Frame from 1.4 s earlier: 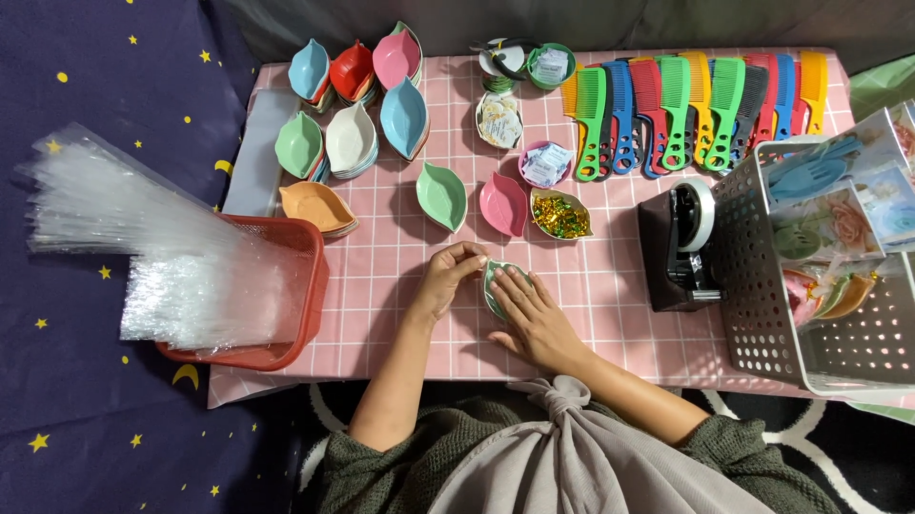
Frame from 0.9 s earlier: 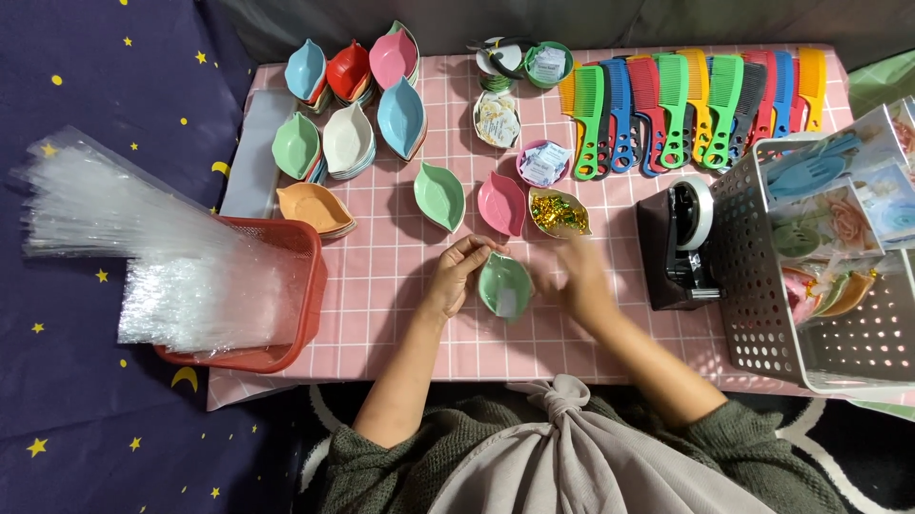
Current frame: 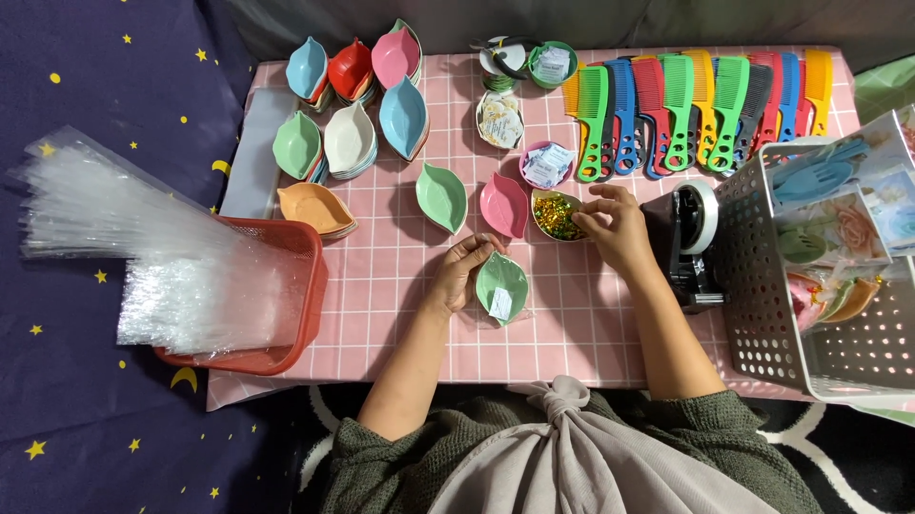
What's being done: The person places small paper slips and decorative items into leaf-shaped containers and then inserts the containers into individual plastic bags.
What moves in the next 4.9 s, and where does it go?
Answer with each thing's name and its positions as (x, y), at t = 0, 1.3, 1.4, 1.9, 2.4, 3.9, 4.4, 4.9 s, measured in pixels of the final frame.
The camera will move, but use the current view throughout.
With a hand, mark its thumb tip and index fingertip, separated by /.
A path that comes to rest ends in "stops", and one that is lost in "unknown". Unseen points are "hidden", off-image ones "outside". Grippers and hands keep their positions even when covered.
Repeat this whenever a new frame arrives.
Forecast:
green leaf dish in clear bag with paper slip: (502, 288) (501, 290) (501, 290) (519, 295) (523, 298) (523, 299) (524, 298) (531, 304)
gold twist tie: hidden hidden hidden (558, 230) (548, 264) (523, 270) (524, 271) (531, 277)
left hand: (493, 243)/(498, 241) (492, 245)/(496, 245) (492, 245)/(496, 245) (525, 260)/(528, 252) (539, 278)/(543, 277) (513, 275)/(524, 266) (512, 280)/(523, 270) (524, 281)/(529, 282)
right hand: (574, 220)/(578, 216) (573, 229)/(570, 222) (573, 230)/(571, 223) (555, 236)/(556, 225) (552, 267)/(552, 262) (533, 278)/(532, 274) (533, 282)/(530, 280) (536, 275)/(533, 275)

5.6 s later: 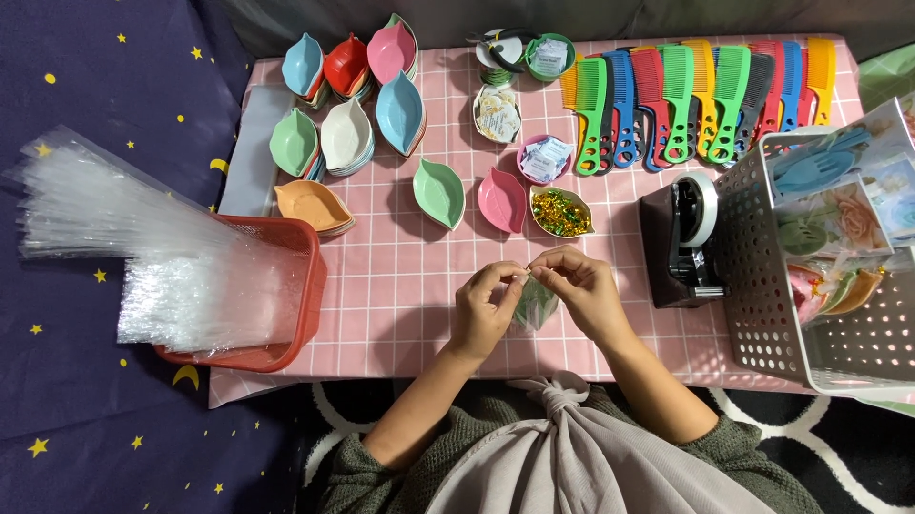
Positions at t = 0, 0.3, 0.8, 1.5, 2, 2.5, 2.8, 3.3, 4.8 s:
green leaf dish in clear bag with paper slip: (535, 303) (538, 304) (541, 313) (541, 306) (531, 287) (523, 284) (525, 282) (523, 279) (518, 278)
gold twist tie: (528, 270) (528, 269) (525, 275) (519, 270) (511, 266) (505, 264) (498, 259) stops
left hand: (520, 278)/(523, 277) (521, 277)/(523, 275) (514, 278)/(519, 278) (511, 272)/(515, 274) (510, 260)/(510, 258) (506, 259)/(506, 256) (491, 254)/(491, 249) stops
right hand: (532, 273)/(531, 268) (530, 273)/(527, 268) (531, 272)/(529, 262) (530, 274)/(522, 270) (513, 292)/(517, 260) (510, 288)/(514, 266) (518, 309)/(521, 269) (513, 308)/(514, 267) (513, 307)/(502, 283)

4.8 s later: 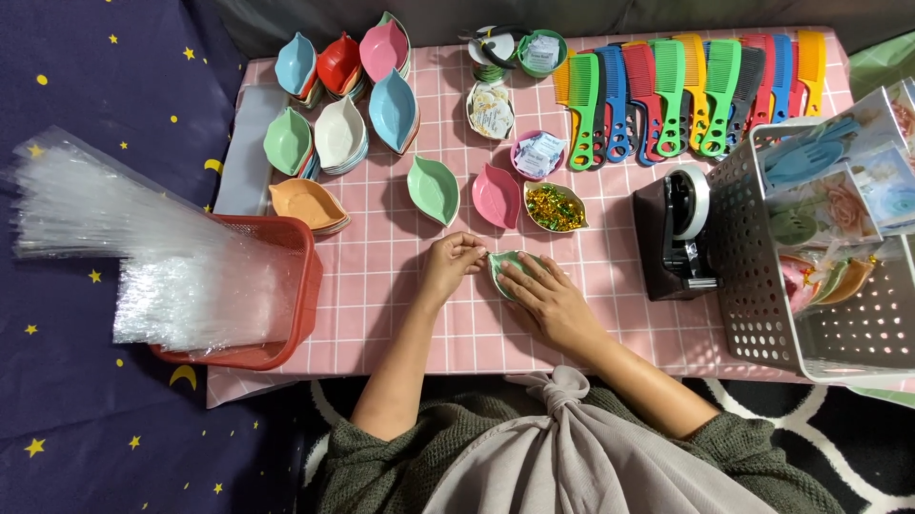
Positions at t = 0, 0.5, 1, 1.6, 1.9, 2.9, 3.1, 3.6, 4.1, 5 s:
green leaf dish in clear bag with paper slip: (513, 274) (513, 273) (524, 280) (523, 278) (523, 278) (525, 274) (526, 278) (529, 285) (519, 277) (525, 267)
gold twist tie: (488, 254) (487, 252) hidden hidden hidden (497, 251) (504, 250) (512, 240) stops
left hand: (484, 250)/(484, 244) (483, 248)/(484, 242) (527, 313)/(522, 239) (520, 311)/(524, 245) (514, 307)/(522, 246) (491, 246)/(491, 242) (499, 246)/(502, 243) (504, 244)/(496, 230) (513, 242)/(509, 238) (508, 240)/(504, 241)
right hand: (509, 303)/(497, 278) (512, 308)/(506, 272) (523, 315)/(535, 262) (530, 306)/(527, 277) (533, 306)/(522, 278) (532, 306)/(526, 281) (536, 272)/(536, 250) (514, 241)/(509, 238) (515, 235)/(511, 235) (510, 251)/(509, 243)

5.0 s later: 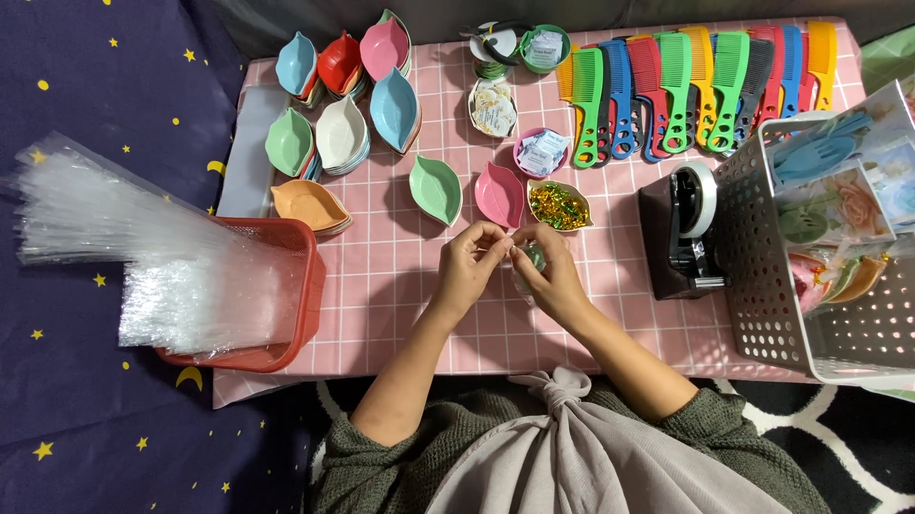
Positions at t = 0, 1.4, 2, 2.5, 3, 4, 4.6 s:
green leaf dish in clear bag with paper slip: (528, 267) (536, 273) (514, 275) (519, 272) (541, 277) outside (857, 332)
gold twist tie: (510, 240) (502, 255) (487, 254) (486, 254) hidden hidden hidden
left hand: (510, 240)/(506, 240) (497, 250)/(497, 248) (479, 248)/(479, 248) (480, 250)/(480, 248) (519, 248)/(523, 245) (410, 230)/(414, 217) (410, 231)/(415, 218)
right hand: (513, 250)/(511, 243) (507, 263)/(510, 258) (499, 297)/(499, 256) (504, 309)/(499, 268) (523, 266)/(517, 237) outside (897, 321)/outside

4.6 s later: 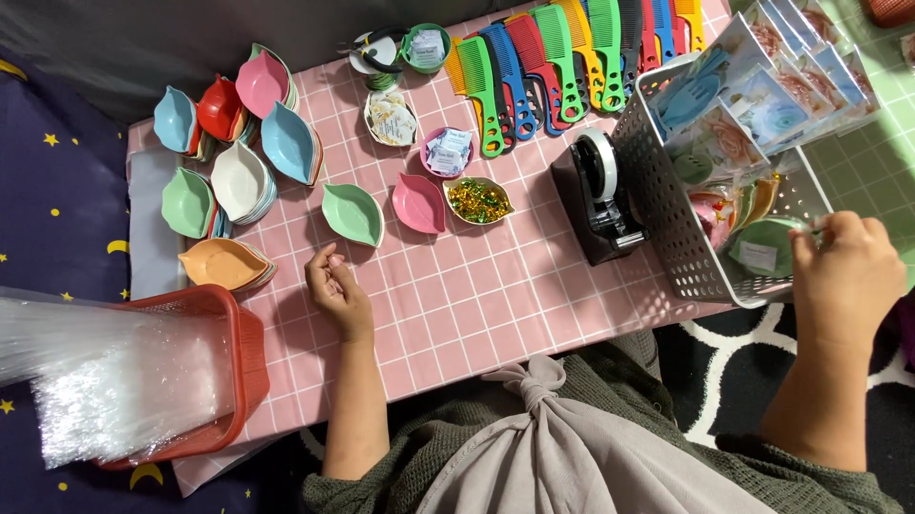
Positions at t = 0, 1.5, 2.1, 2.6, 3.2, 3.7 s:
green leaf dish in clear bag with paper slip: (772, 247) (753, 253) stops
pink leaf dish: (419, 203) (419, 203) (419, 203) (416, 217) (416, 198) (441, 168)
empty clear plastic bag: hidden hidden hidden hidden (202, 373) (372, 281)
left hand: (330, 263)/(333, 249) (182, 404)/(142, 434) (164, 396)/(135, 416) (135, 405)/(128, 403) (201, 401)/(177, 405) (369, 272)/(350, 253)
right hand: (798, 229)/(820, 228) (745, 236)/(750, 244) (409, 182)/(414, 174) (410, 177)/(417, 179) (434, 174)/(432, 168) (476, 130)/(483, 118)

